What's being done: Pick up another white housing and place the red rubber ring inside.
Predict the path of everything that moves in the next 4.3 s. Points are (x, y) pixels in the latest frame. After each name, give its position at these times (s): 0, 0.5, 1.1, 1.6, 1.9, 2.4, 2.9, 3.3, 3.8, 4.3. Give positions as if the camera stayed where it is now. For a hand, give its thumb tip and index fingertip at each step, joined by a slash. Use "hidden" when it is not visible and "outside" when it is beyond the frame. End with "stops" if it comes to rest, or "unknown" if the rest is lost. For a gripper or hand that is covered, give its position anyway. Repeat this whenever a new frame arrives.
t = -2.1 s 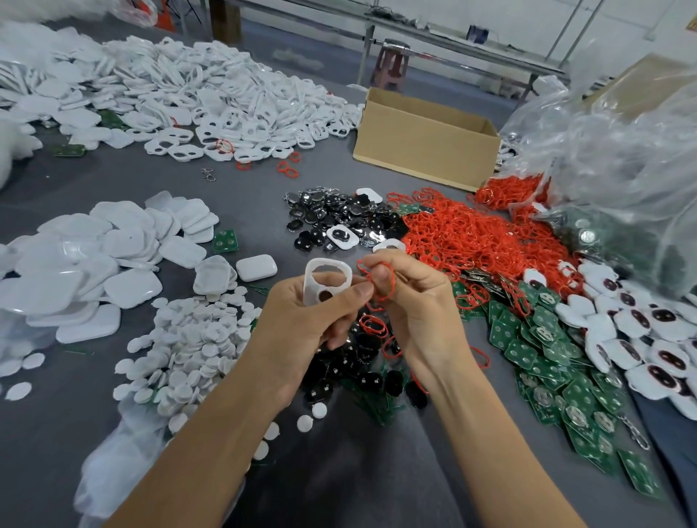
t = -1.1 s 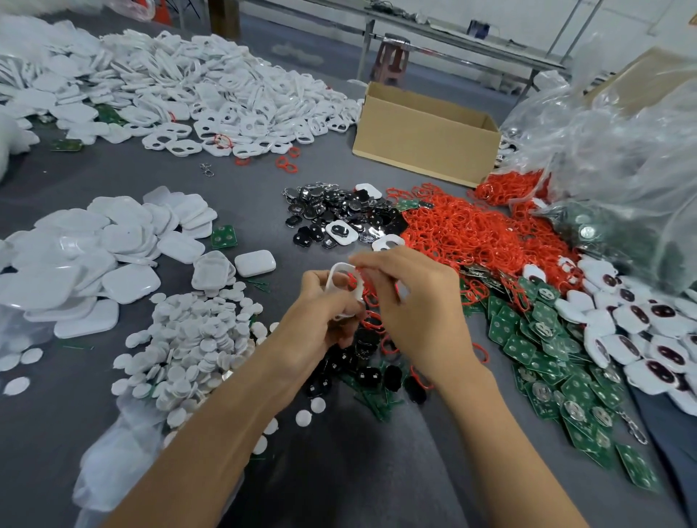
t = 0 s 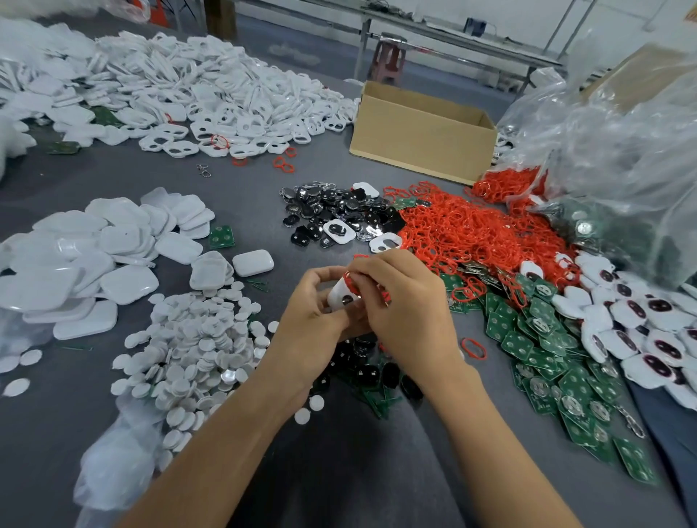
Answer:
white plastic housing with two holes: (344, 293) (344, 292) (338, 284) (343, 280) (343, 276) (345, 279) (343, 283) (342, 285) (336, 276) (336, 274)
red rubber ring: (352, 282) (348, 279) (346, 273) (355, 271) (352, 268) (352, 269) (352, 272) (351, 274) (345, 265) (342, 261)
left hand: (368, 299)/(359, 272) (359, 279)/(367, 270) (348, 275)/(356, 264) (353, 271)/(369, 258) (351, 272)/(368, 253) (358, 274)/(372, 256) (361, 275)/(373, 260) (360, 280)/(370, 264) (347, 273)/(361, 259) (346, 267)/(361, 254)
right hand: (360, 270)/(354, 270) (364, 269)/(353, 269) (359, 270)/(348, 258) (375, 260)/(367, 257) (368, 262)/(361, 257) (371, 262)/(363, 261) (369, 265)/(362, 263) (370, 268)/(362, 264) (364, 262)/(362, 247) (359, 260)/(346, 259)

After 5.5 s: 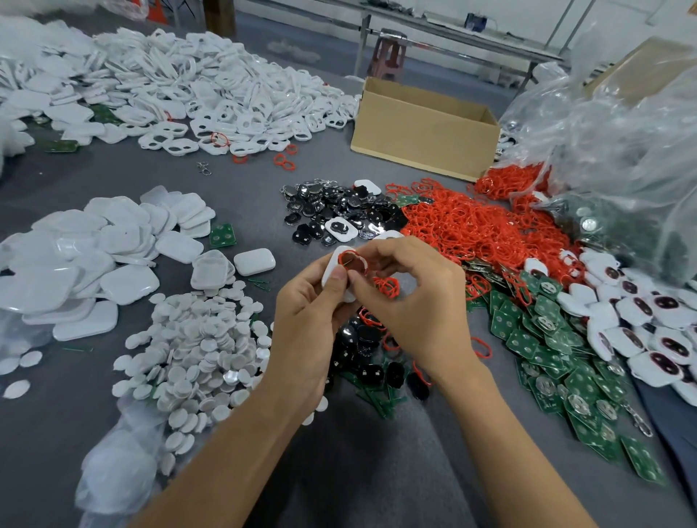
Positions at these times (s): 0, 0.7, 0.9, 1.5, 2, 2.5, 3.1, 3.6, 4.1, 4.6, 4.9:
white plastic housing with two holes: (341, 272) (337, 273) (337, 274) (343, 270) (361, 270) (366, 272) (349, 267) (343, 274) (343, 272) stops
red rubber ring: (352, 261) (346, 262) (345, 261) (353, 258) (365, 261) (370, 267) (358, 259) (351, 263) stops
left hand: (345, 267)/(367, 254) (342, 265)/(362, 254) (342, 265)/(362, 254) (343, 261)/(370, 253) (357, 268)/(382, 258) (358, 265)/(386, 265) (349, 266)/(372, 261) (340, 266)/(360, 262) (338, 267)/(357, 259) (348, 267)/(359, 253) (346, 265)/(357, 253)
right hand: (354, 267)/(360, 253) (352, 269)/(353, 254) (351, 269)/(355, 261) (354, 268)/(366, 246) (376, 271)/(373, 263) (382, 269)/(376, 273) (358, 269)/(366, 241) (355, 270)/(357, 253) (351, 270)/(353, 253) stops

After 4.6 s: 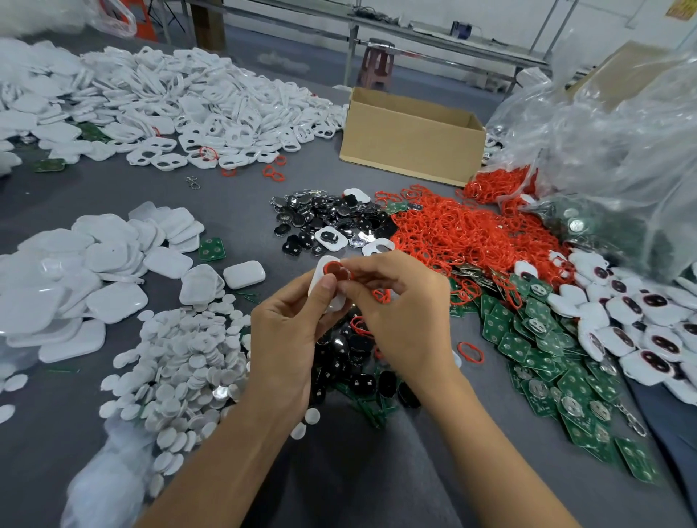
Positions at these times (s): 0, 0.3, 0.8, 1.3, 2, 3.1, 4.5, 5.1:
white plastic housing with two holes: (327, 282) (327, 281) (327, 279) (326, 276) (329, 278) (327, 281) (340, 285) (340, 288)
right hand: (343, 282)/(339, 262) (340, 279)/(340, 260) (345, 278)/(342, 260) (346, 274)/(344, 255) (349, 274)/(343, 259) (347, 274)/(341, 257) (351, 278)/(345, 259) (358, 278)/(350, 264)

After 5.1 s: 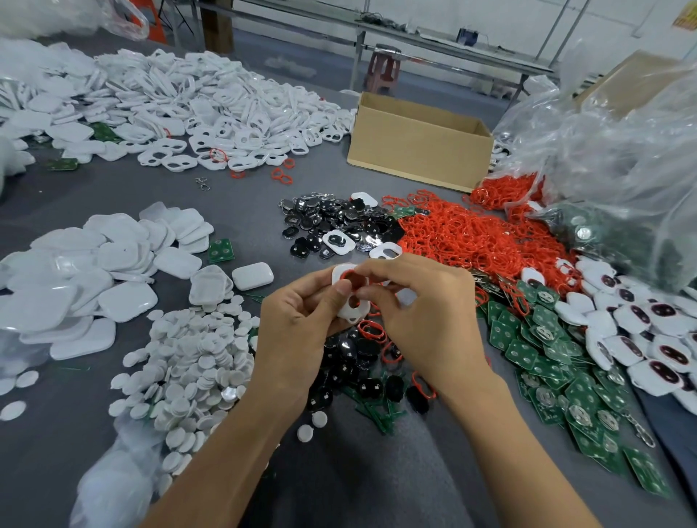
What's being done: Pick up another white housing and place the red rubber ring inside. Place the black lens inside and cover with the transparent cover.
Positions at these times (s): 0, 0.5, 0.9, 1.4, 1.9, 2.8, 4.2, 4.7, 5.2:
white plastic housing with two holes: (351, 292) (349, 288) (366, 296) (363, 300) (356, 289) (366, 263) (332, 275) (320, 271) (351, 291)
red rubber ring: (354, 280) (350, 276) (366, 286) (364, 293) (357, 281) hidden hidden (315, 263) (349, 282)
black oval lens: hidden hidden (397, 331) (397, 331) (397, 331) (397, 331) (397, 331) (395, 330) (404, 249)
left hand: (351, 281)/(363, 263) (345, 280)/(359, 267) (358, 289)/(375, 272) (354, 291)/(370, 268) (346, 283)/(360, 258) (357, 273)/(366, 250) (340, 271)/(338, 265) (305, 264)/(324, 255) (341, 282)/(358, 275)
right hand: (368, 282)/(360, 267) (356, 284)/(361, 253) (370, 308)/(376, 295) (379, 305)/(377, 302) (365, 280)/(369, 280) (361, 274)/(362, 271) (390, 270)/(365, 263) (403, 333)/(387, 324) (418, 241)/(416, 257)

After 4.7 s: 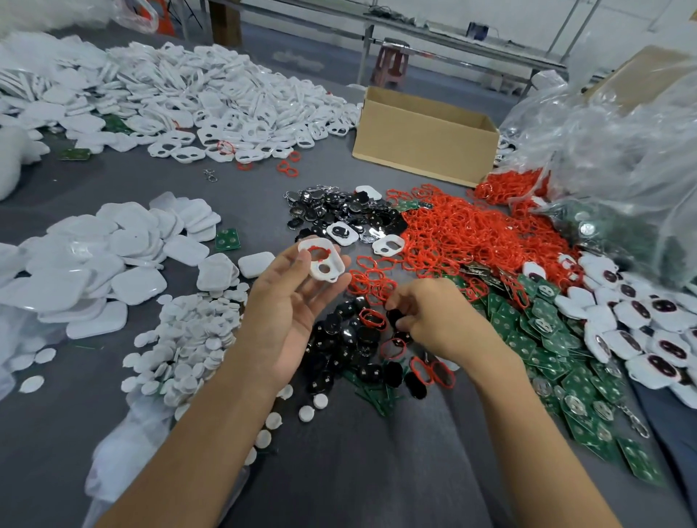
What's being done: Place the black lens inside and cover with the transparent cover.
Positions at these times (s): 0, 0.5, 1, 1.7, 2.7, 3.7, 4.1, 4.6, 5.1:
white plastic housing with two holes: (322, 259) (352, 279) (352, 271) (364, 280) (378, 283) (361, 298) (328, 280) (323, 274) (351, 290)
red rubber ring: (318, 251) (350, 271) (348, 261) hidden (386, 277) hidden hidden hidden hidden
black oval lens: (395, 319) (401, 235) (382, 235) (366, 268) (386, 275) (361, 287) (325, 272) (315, 266) (346, 281)
small white round button: (306, 414) (306, 414) (306, 414) (306, 414) (306, 414) (306, 414) (306, 414) (319, 408) (367, 337)
left hand: (309, 252)/(327, 244) (343, 270)/(360, 264) (340, 264)/(361, 255) (361, 278)/(372, 262) (398, 301)/(369, 245) (364, 290)/(363, 285) (323, 269)/(320, 272) (317, 265)/(309, 270) (344, 282)/(339, 284)
right hand: (403, 322)/(387, 314) (417, 229)/(414, 244) (387, 242)/(395, 247) (366, 267)/(377, 273) (401, 267)/(397, 254) (370, 286)/(365, 280) (338, 326)/(334, 325) (321, 392)/(299, 386) (356, 339)/(369, 337)

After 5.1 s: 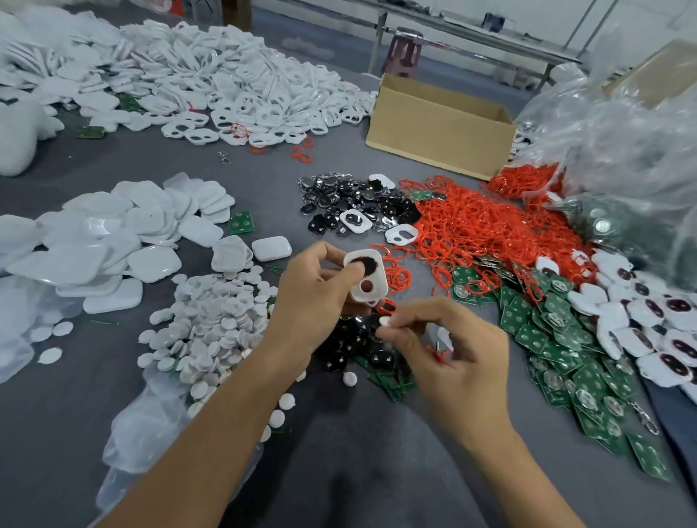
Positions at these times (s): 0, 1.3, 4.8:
white plastic housing with two holes: (366, 275) (397, 294) (365, 298)
black oval lens: (364, 266) (396, 282) hidden
left hand: (360, 267)/(354, 269) (391, 284)/(387, 289) (358, 284)/(368, 266)
right hand: (375, 323)/(388, 321) (397, 300)/(419, 290) (337, 253)/(335, 251)

